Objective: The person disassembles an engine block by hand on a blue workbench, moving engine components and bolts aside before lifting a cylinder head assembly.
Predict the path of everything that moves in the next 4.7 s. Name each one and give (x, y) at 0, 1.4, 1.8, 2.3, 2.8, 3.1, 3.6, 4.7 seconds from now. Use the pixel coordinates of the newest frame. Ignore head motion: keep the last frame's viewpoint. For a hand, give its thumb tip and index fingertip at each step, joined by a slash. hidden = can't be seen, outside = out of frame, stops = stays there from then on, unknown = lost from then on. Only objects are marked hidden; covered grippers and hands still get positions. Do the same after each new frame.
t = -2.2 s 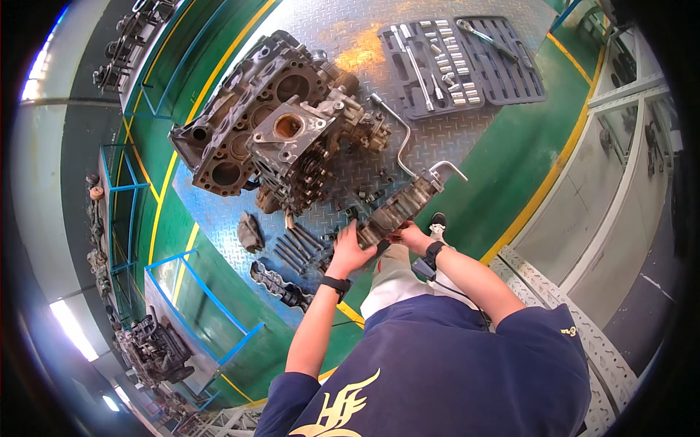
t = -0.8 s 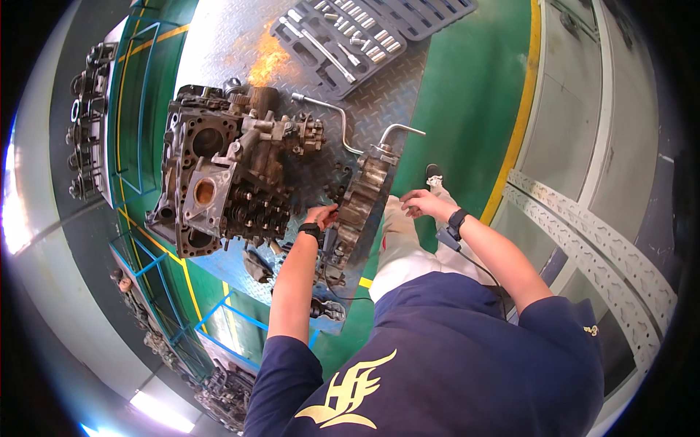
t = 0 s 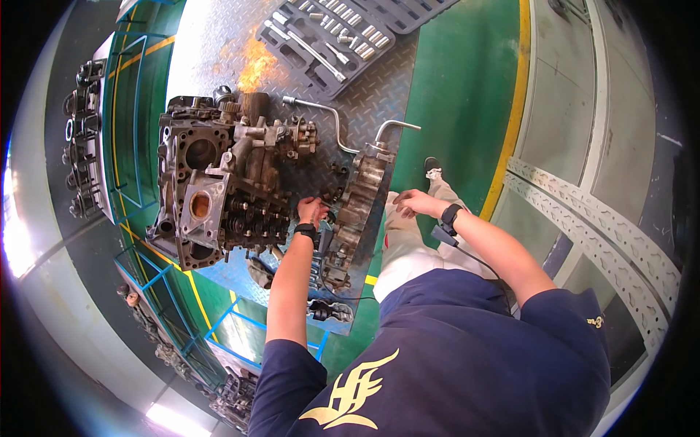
long dark head bolt: hidden (383, 225) (381, 224) (416, 199) (356, 143) (324, 250) (303, 283) hidden
left hand: (318, 197)/(317, 197) (326, 222)/(331, 214) (332, 236)/(333, 227) (317, 236)/(314, 227) (349, 231)/(336, 214) (346, 255)/(345, 248) (304, 280)/(308, 283) (308, 262)/(309, 271)
right hand: (399, 206)/(393, 205) (381, 231)/(383, 223) (384, 231)/(387, 220) (433, 208)/(433, 203) (389, 169)/(391, 163) (358, 253)/(355, 248) (370, 198)/(361, 188) (476, 169)/(477, 165)

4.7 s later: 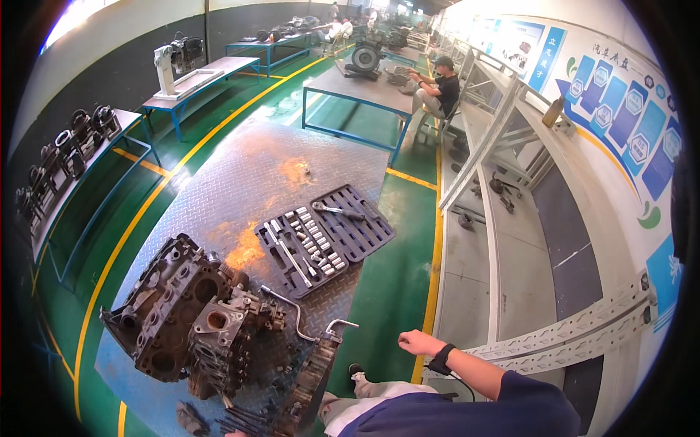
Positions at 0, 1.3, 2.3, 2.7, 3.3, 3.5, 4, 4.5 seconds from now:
left hand: (238, 428)/(237, 436) outside (233, 404)/(188, 394) (248, 405)/(207, 393) (240, 392)/(233, 393) (241, 387)/(231, 389) (244, 389)/(221, 387) (237, 376)/(184, 347)
right hand: (401, 344)/(400, 343) (398, 320)/(389, 318) (272, 332)/(243, 294) (246, 355)/(195, 318) (246, 353)/(197, 321) (244, 351)/(194, 320) (240, 352)/(192, 324) (251, 352)/(206, 317)

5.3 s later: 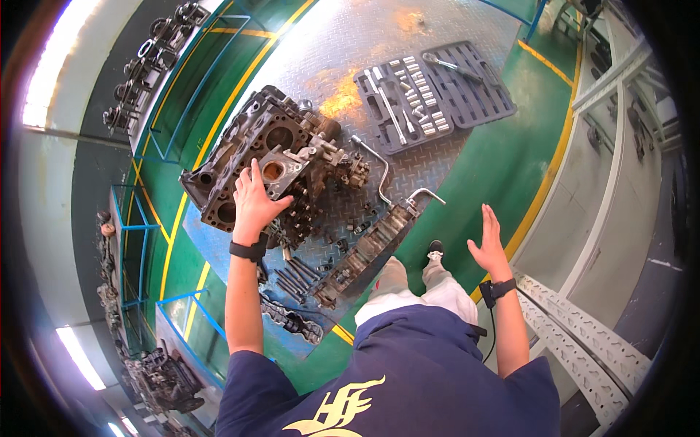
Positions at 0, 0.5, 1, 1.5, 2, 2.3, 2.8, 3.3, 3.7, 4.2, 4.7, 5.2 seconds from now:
long metal camshaft housing: (366, 253) (366, 253) (366, 253) (366, 253) (366, 253) (366, 253) (362, 255) (367, 260) (372, 263) (375, 266) (371, 264) (369, 263)
left hand: (287, 198)/(252, 159) (280, 201)/(253, 165) (284, 209)/(259, 169) (286, 207)/(259, 166) (271, 239)/(226, 211) (338, 303)/(306, 280) (344, 294)/(323, 278) (353, 302)/(332, 289) (363, 309)/(344, 297) (364, 311)/(345, 299) (360, 309)/(340, 296) (357, 308)/(338, 294)
right hand: (472, 242)/(485, 206) (441, 235)/(449, 198) unknown

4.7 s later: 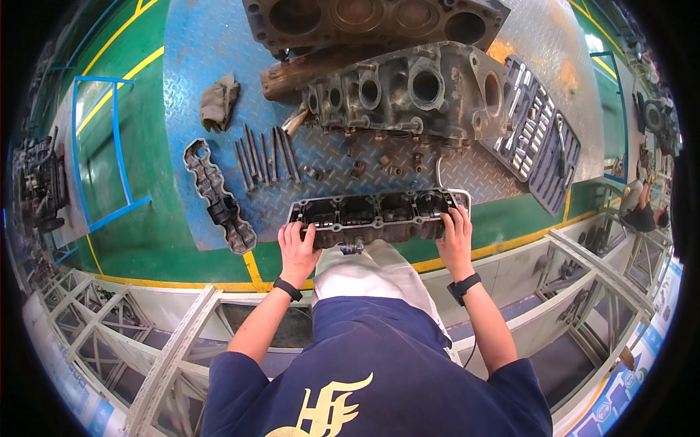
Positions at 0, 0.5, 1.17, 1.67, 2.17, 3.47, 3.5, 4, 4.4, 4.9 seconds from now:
long metal camshaft housing: (374, 217) (375, 214) (372, 222) (372, 218) (372, 206) stops
left hand: (318, 249)/(313, 224) (316, 246)/(313, 221) (313, 248)/(311, 219) (313, 242)/(311, 210) (309, 227)/(306, 195) (377, 118)/(375, 100) (377, 114)/(374, 102) (375, 107)/(371, 98) (358, 131)/(323, 72) (293, 241)/(267, 208)
right hand: (446, 237)/(444, 215) (447, 233)/(445, 211) (441, 239)/(441, 212) (443, 227)/(441, 199) (443, 213)/(440, 185) (479, 267)/(504, 251) (480, 267)/(504, 251) (480, 269)/(503, 255) (481, 268)/(501, 255) (469, 248)/(487, 230)

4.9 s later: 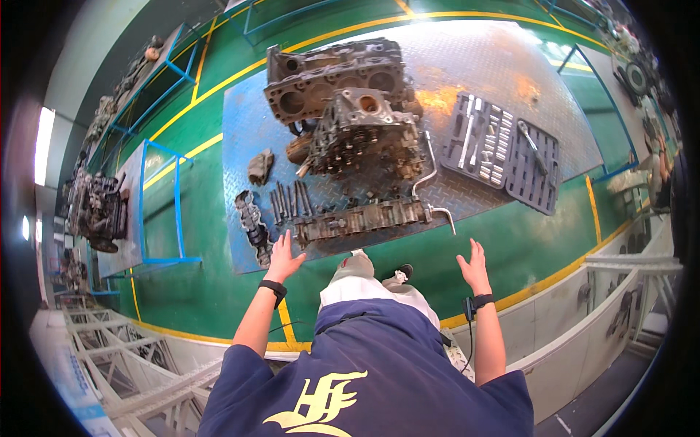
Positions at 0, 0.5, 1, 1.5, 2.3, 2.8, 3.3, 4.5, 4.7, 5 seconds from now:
left hand: (304, 257)/(286, 229) (290, 249)/(275, 229) (275, 227)/(254, 218) (277, 232)/(248, 224) (282, 203)/(258, 184) (311, 178)/(301, 163) (318, 182)/(312, 176) (323, 176)/(319, 177) stops
right hand: (460, 258)/(473, 239) (403, 242)/(400, 210) (400, 252)/(397, 219) (410, 252)/(413, 217) (405, 237)/(408, 200) (418, 260)/(435, 229) (419, 273)/(441, 246) (437, 293)/(460, 276) (441, 278)/(464, 262) (434, 213)/(451, 182)

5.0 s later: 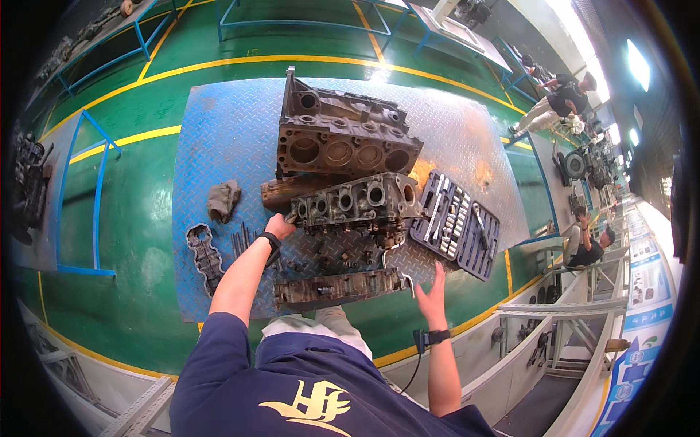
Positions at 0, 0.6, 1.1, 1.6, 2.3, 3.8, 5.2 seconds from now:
left hand: (295, 229)/(285, 228) (292, 231)/(282, 231) (287, 234)/(278, 235) (287, 236)/(278, 237) (292, 232)/(282, 233) (289, 234)/(282, 237) (344, 231)/(345, 200)
right hand: (419, 286)/(438, 263) (410, 239)/(430, 203) (378, 237)/(386, 183) (382, 216)/(388, 181) (407, 199)/(413, 171) (413, 314)/(440, 296) (406, 296)/(406, 300)

